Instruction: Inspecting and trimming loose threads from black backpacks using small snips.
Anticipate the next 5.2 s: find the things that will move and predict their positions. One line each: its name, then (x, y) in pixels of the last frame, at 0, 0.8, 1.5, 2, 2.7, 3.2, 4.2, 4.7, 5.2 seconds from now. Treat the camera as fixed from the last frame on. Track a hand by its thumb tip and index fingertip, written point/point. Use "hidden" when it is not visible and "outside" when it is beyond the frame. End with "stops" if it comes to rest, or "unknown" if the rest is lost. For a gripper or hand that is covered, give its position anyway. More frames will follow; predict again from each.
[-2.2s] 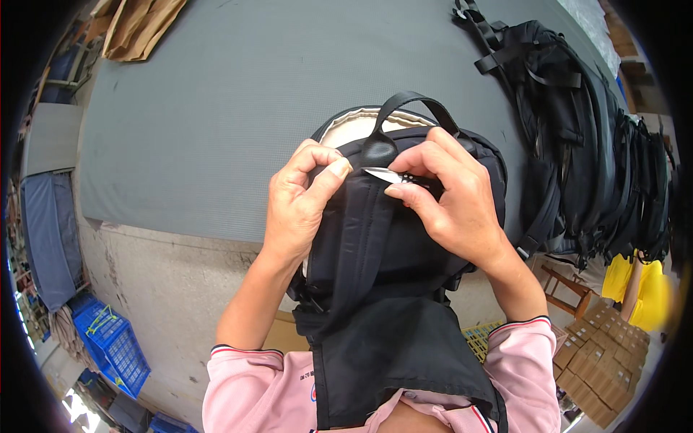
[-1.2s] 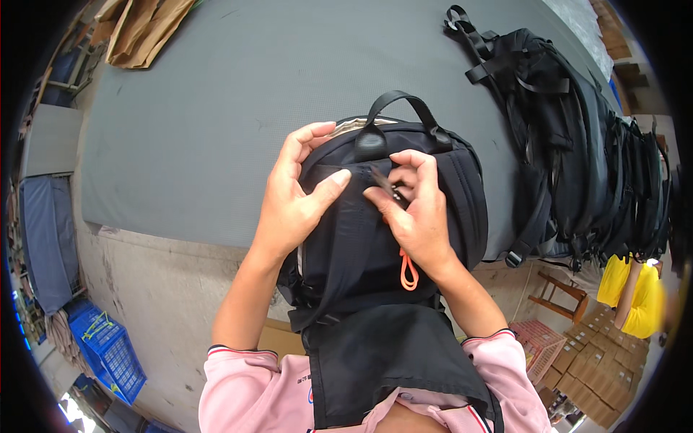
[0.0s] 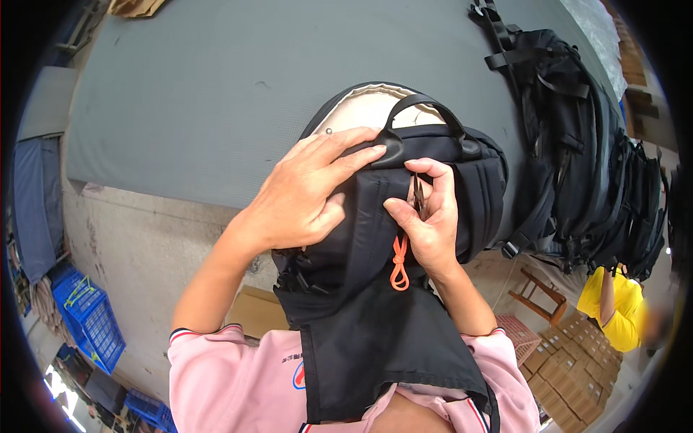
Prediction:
black backpack with cream lining: (384, 206) (392, 207) (392, 206) (392, 207) (397, 206) (395, 210) (415, 186) (422, 188) (414, 188)
thread snips with orange cord: (419, 198) (422, 202) (419, 185) (420, 183) (427, 188) (425, 192) (469, 93) (477, 86) (476, 93)
left hand: (337, 191)/(383, 145) (374, 186)/(392, 157) (383, 190)/(395, 149) (382, 193)/(396, 149) (378, 197)/(399, 153) (380, 198)/(397, 154) (423, 124)/(399, 98) (427, 117)/(428, 92) (425, 118)/(432, 104)
right hand: (384, 199)/(409, 163) (398, 199)/(418, 161) (416, 193)/(423, 175) (426, 194)/(427, 175) (420, 197)/(428, 181) (420, 200)/(431, 185) (452, 98)/(452, 89) (470, 95)/(462, 79) (462, 104)/(461, 96)

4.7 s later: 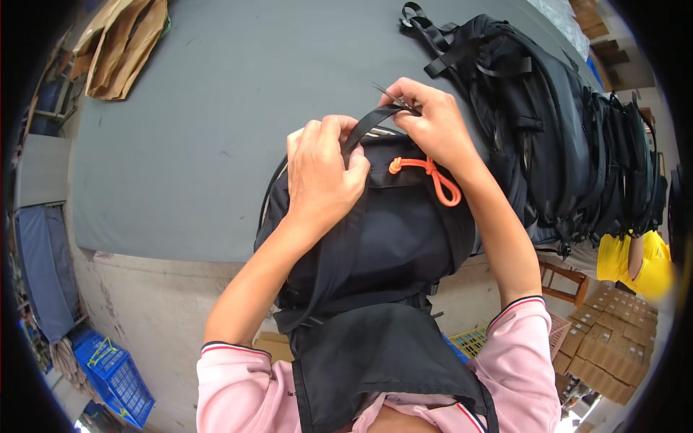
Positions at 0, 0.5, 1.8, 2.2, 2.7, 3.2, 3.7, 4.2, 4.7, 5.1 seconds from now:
thread snips with orange cord: (403, 104) (407, 111) (389, 142) (383, 147) (401, 142) (469, 116) (423, 139) (422, 145) (432, 141) (423, 146)
left hand: (359, 151)/(351, 128) (359, 151)/(360, 137) (358, 154)/(361, 145) (357, 153)/(353, 134) (353, 154)/(352, 134) (347, 150)/(349, 137) (352, 128)/(353, 143) (389, 121)/(390, 132) (398, 118)/(395, 128) (397, 120)/(391, 127)
right hand: (398, 115)/(388, 102) (396, 126)/(394, 118) (393, 150)/(386, 137) (384, 156)/(383, 142) (394, 147)/(398, 134) (454, 122)/(466, 106) (406, 141)/(403, 141) (402, 154)/(396, 152) (427, 151)/(430, 131) (425, 152)/(426, 137)

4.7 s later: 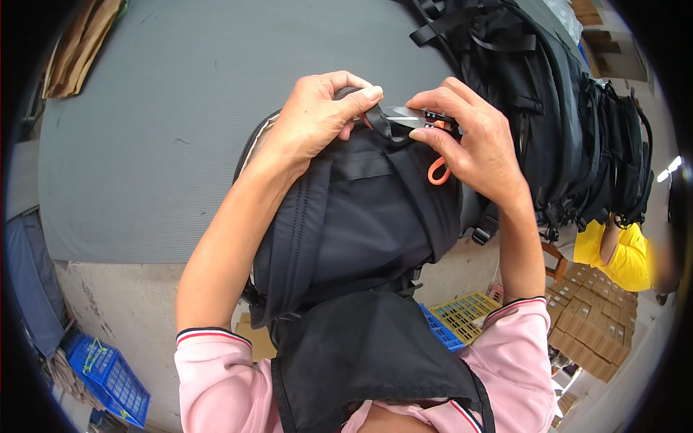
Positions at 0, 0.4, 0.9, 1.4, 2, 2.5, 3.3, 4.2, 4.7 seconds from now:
black backpack with cream lining: (352, 211) (351, 213) (350, 213) (349, 211) (351, 213) (346, 214) (346, 211) (359, 211) (369, 221)
thread snips with orange cord: (424, 120) (414, 125) (421, 123) (413, 126) (402, 116) (423, 136) (411, 168) (420, 216) (455, 216)
left hand: (383, 91)/(378, 101) (382, 93)/(374, 101) (384, 94)/(375, 102) (377, 95)/(372, 104) (380, 100)/(375, 108) (380, 99)/(374, 107) (363, 134)/(345, 105) (342, 87)/(345, 85) (346, 106)/(350, 88)
right hand: (418, 131)/(423, 108) (416, 133)/(419, 116) (424, 134)/(425, 115) (414, 137)/(414, 118) (395, 125)/(380, 113) (405, 154)/(400, 125) (398, 180)/(416, 142) (405, 217)/(413, 175) (426, 225)/(434, 189)

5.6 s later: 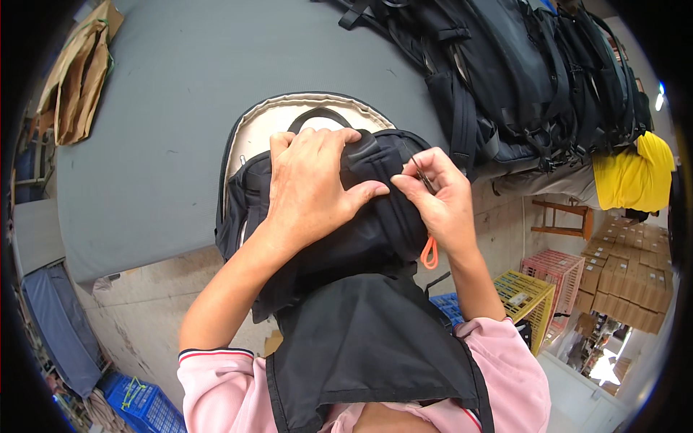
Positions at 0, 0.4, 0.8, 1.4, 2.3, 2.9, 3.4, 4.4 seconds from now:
black backpack with cream lining: (330, 211) (324, 214) (325, 208) (324, 204) (326, 205) (324, 200) (330, 186) (322, 227)
thread snips with orange cord: (426, 181) (420, 199) (368, 182) (417, 186) (398, 183) (408, 179) (448, 208) (496, 160)
left hand: (375, 190)/(356, 141) (361, 194)/(350, 154) (360, 191)/(356, 153) (363, 193)/(356, 153) (365, 199)/(362, 160) (368, 194)/(357, 154) (227, 112)/(220, 99) (137, 138)/(159, 119)
right hand: (396, 180)/(406, 175) (415, 198)/(406, 179) (368, 183)/(367, 171) (409, 191)/(420, 176) (407, 185)/(415, 171) (405, 188)/(406, 168) (446, 200)/(438, 193) (485, 145)/(460, 143)

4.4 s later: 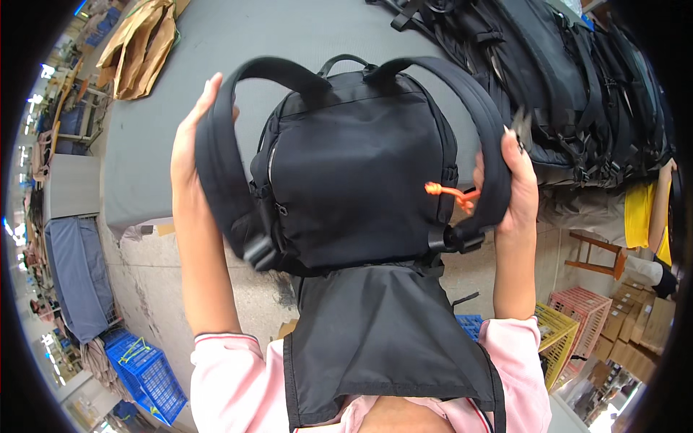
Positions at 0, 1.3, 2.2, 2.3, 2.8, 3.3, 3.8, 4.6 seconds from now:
black backpack with cream lining: (355, 173) (323, 112) (308, 101) (306, 103) (317, 109) (321, 103) stops
thread snips with orange cord: (520, 139) (487, 125) (404, 123) (400, 125) (357, 173) (390, 196) (357, 184) (373, 182)
left hand: (206, 83)/(227, 74) (216, 139)/(210, 109) (298, 158)/(324, 155) (309, 181)/(325, 169) (341, 212)/(326, 191) (347, 212)/(328, 183) (351, 215)/(336, 182) (300, 191)/(318, 189)
right hand: (509, 122)/(488, 122) (467, 113)/(468, 108) (381, 121)/(369, 128) (373, 123)/(362, 132) (342, 174)/(336, 159) (361, 208)/(362, 195) (354, 190)/(352, 164) (358, 188)/(358, 164)

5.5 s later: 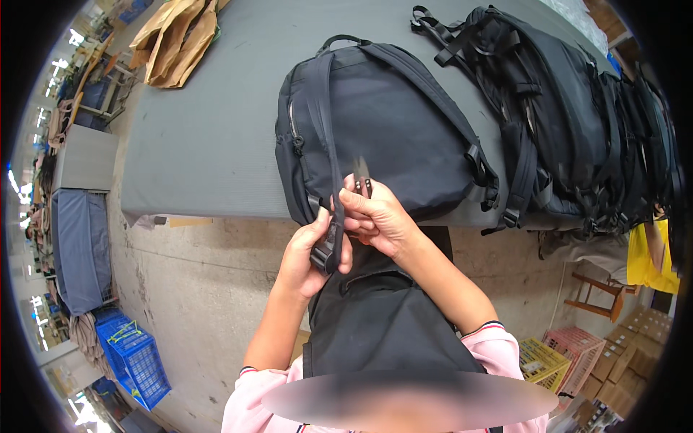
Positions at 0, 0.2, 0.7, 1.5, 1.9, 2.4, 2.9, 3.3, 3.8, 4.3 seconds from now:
black backpack with cream lining: (377, 130) (376, 131) (375, 133) (371, 132) (370, 136) (373, 146) (371, 144) (364, 158) (367, 179) (362, 188)
thread snips with orange cord: (363, 184) (386, 183) (414, 215) (383, 210) (404, 204) (409, 230) (374, 175) (402, 173) (363, 271) (384, 281)
left hand: (321, 213)/(351, 225) (367, 240)/(352, 222) (335, 193)/(344, 192) (335, 190)/(340, 203) (335, 182)/(341, 198) (281, 161)/(295, 162) (363, 233)/(347, 211) (350, 242)/(337, 215) (370, 307)/(375, 293) (364, 309)/(362, 289)
right hand: (344, 188)/(340, 195) (353, 181)/(367, 170) (388, 203)/(389, 199) (378, 211)/(383, 194) (393, 204)/(398, 191) (400, 224)/(393, 207) (377, 174)/(369, 164) (383, 167)/(383, 162) (352, 271)/(358, 265) (376, 285)/(381, 271)

